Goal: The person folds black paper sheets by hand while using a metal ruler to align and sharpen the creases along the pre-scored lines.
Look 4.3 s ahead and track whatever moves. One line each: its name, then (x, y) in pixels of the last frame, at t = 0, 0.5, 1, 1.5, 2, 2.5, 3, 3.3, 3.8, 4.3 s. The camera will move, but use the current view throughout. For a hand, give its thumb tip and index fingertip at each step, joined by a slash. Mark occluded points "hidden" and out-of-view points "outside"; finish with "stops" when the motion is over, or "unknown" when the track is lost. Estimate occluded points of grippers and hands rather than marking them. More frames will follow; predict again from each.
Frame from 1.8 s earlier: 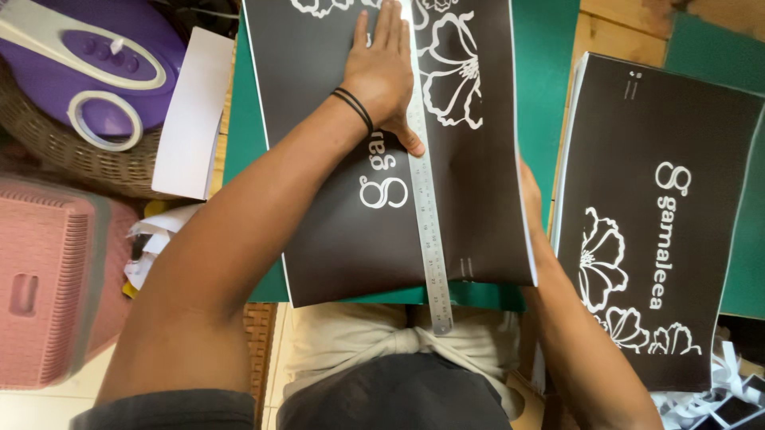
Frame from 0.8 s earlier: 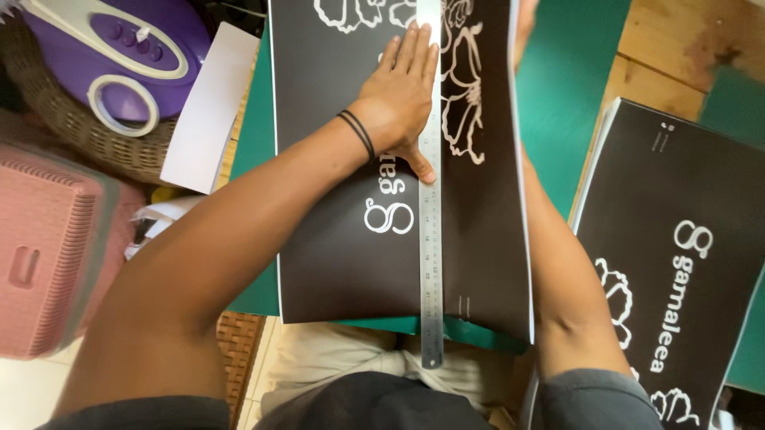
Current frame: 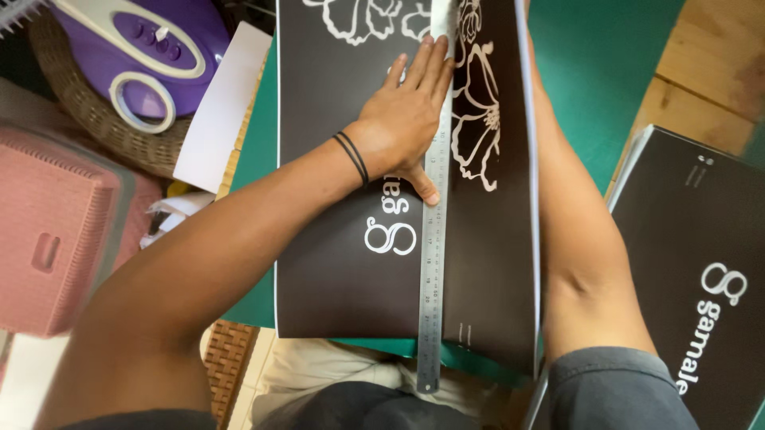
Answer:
black paper sheet with white floral print: (412, 179) (417, 175) (396, 178) (396, 174) (395, 173) (422, 163) (425, 170) (422, 177) (371, 169) (368, 166)
metal ruler: (436, 185) (442, 181) (441, 202) (441, 176) (444, 164) (466, 254) (563, 227) (548, 241) (420, 206) (422, 198)
left hand: (425, 212)/(443, 61) (432, 206)/(442, 56) (433, 203)/(442, 51) (438, 199)/(438, 49) (441, 191)/(442, 51) (434, 124)/(405, 42) (430, 127)/(416, 67) (427, 123)/(417, 65) (441, 185)/(416, 62) (428, 222)/(443, 82)
right hand: outside (558, 47)/(489, 15) (527, 171)/(465, 119) (515, 314)/(455, 231) (470, 382)/(450, 285) (477, 427)/(475, 355) (527, 377)/(546, 324) (502, 380)/(500, 349) (402, 353)/(418, 305) (451, 247)/(467, 218)

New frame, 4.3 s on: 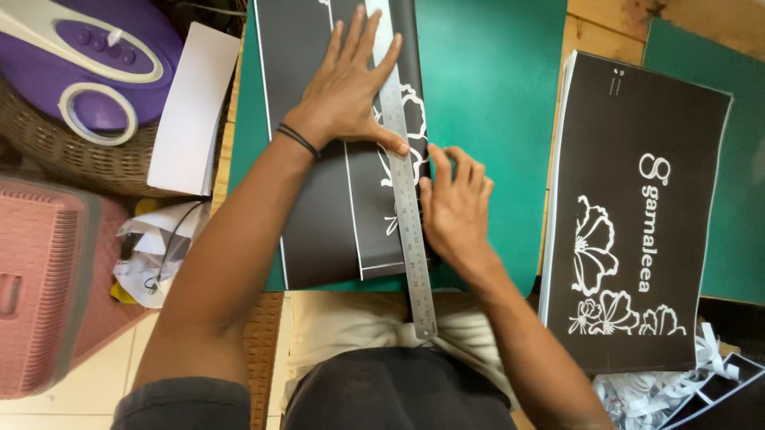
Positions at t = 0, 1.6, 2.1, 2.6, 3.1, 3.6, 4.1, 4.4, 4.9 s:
black paper sheet with white floral print: (344, 113) (337, 95) (335, 90) (340, 100) (338, 112) (349, 122) (340, 109) (343, 127) (434, 218)
metal ruler: (397, 137) (384, 87) (382, 83) (391, 107) (394, 135) (401, 144) (423, 147) (488, 153) (497, 177)
left hand: (406, 157)/(398, 30) (399, 151)/(382, 20) (398, 156)/(379, 18) (402, 153)/(376, 4) (388, 143)/(376, 11) (399, 146)/(381, 21) (414, 144)/(417, 54) (411, 283)/(443, 196) (603, 412)/(655, 324)

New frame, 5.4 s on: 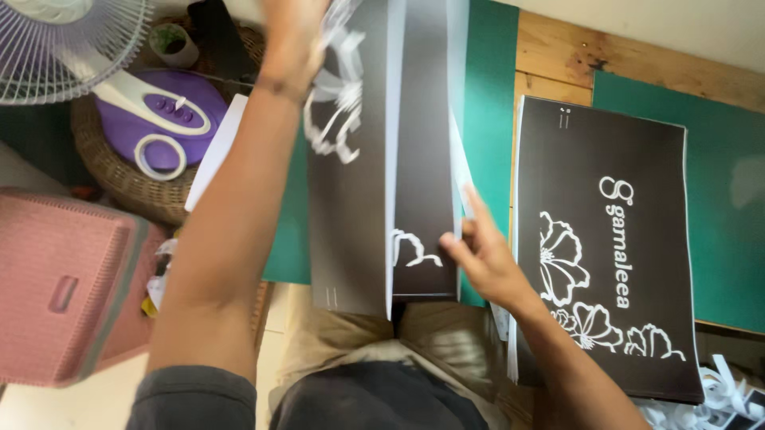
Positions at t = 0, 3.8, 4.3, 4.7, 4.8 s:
black paper sheet with white floral print: (385, 137) (348, 131) (347, 125) (349, 134) (349, 136)
metal ruler: (461, 167) (389, 144) (392, 140) stops
right hand: (448, 239)/(457, 198) (388, 241)/(400, 212) (389, 239)/(401, 213) (401, 228)/(402, 212) (403, 229)/(403, 212)

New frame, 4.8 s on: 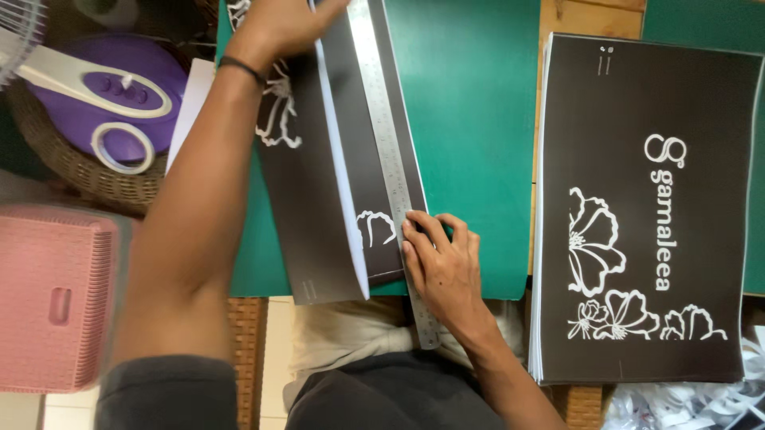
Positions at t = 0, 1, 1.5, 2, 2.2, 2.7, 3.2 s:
black paper sheet with white floral print: (335, 129) (336, 133) (331, 143) stops
left hand: (354, 27)/(335, 3) (388, 179)/(363, 56) (386, 181)/(360, 48) (386, 178)/(359, 52) (386, 178)/(357, 49) (389, 177)/(362, 50) (383, 182)/(358, 49)
right hand: (406, 244)/(404, 224) (483, 282)/(453, 244) (471, 214)/(441, 196) (440, 149)/(423, 129) (435, 122)/(421, 98) (444, 102)/(418, 69) (410, 60)/(390, 36)

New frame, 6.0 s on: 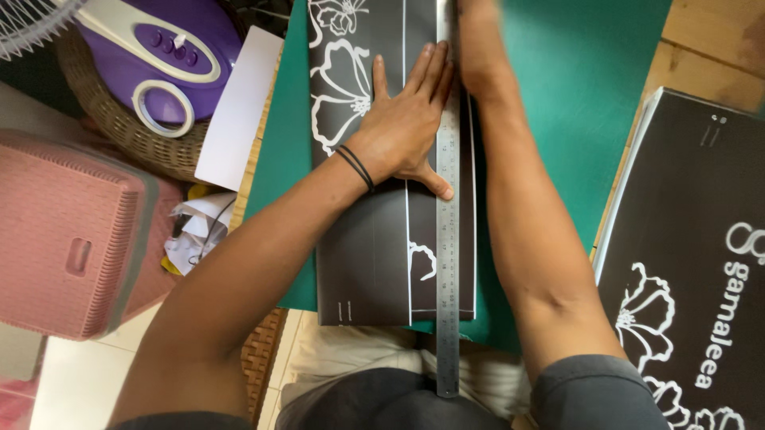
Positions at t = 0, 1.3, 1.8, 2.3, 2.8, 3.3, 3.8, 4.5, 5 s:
black paper sheet with white floral print: (394, 155) (390, 167) (395, 167) (412, 153) (409, 168) (397, 163) (398, 153) (398, 167) (393, 162)
metal ruler: (447, 179) (451, 181) (454, 180) (524, 242) (488, 215) (471, 197) (474, 187) (474, 193) (466, 192)
left hand: (443, 207)/(444, 62) (454, 201)/(447, 59) (453, 196)/(447, 55) (461, 140)/(448, 61) (469, 187)/(510, 120) (471, 166)/(478, 97) (469, 165)/(479, 76) (480, 144)/(478, 75) (467, 145)/(472, 47)

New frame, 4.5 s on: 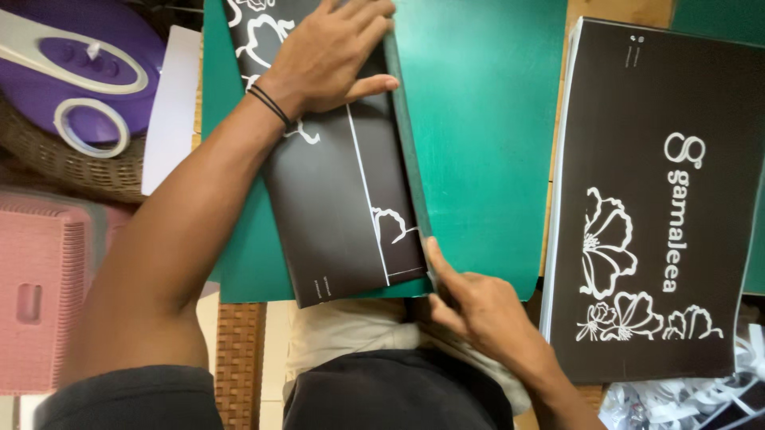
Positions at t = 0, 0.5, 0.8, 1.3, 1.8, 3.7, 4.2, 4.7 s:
black paper sheet with white floral print: (332, 125) (330, 126) (329, 128) (330, 130) (328, 114) (323, 103) (334, 121) (338, 104)
metal ruler: (404, 131) (399, 136) (394, 141) (393, 133) (389, 119) (385, 109) (394, 125) (403, 106)
left hand: (400, 88)/(382, 25) (392, 94)/(374, 4) (388, 103)/(376, 1) (391, 115)/(373, 3) (381, 110)/outside (387, 122)/outside (389, 111)/outside (398, 78)/outside
right hand: (432, 299)/(432, 236) (420, 294)/(421, 236) (410, 293)/(414, 242) (397, 157)/(409, 134) (398, 87)/(399, 69) unknown

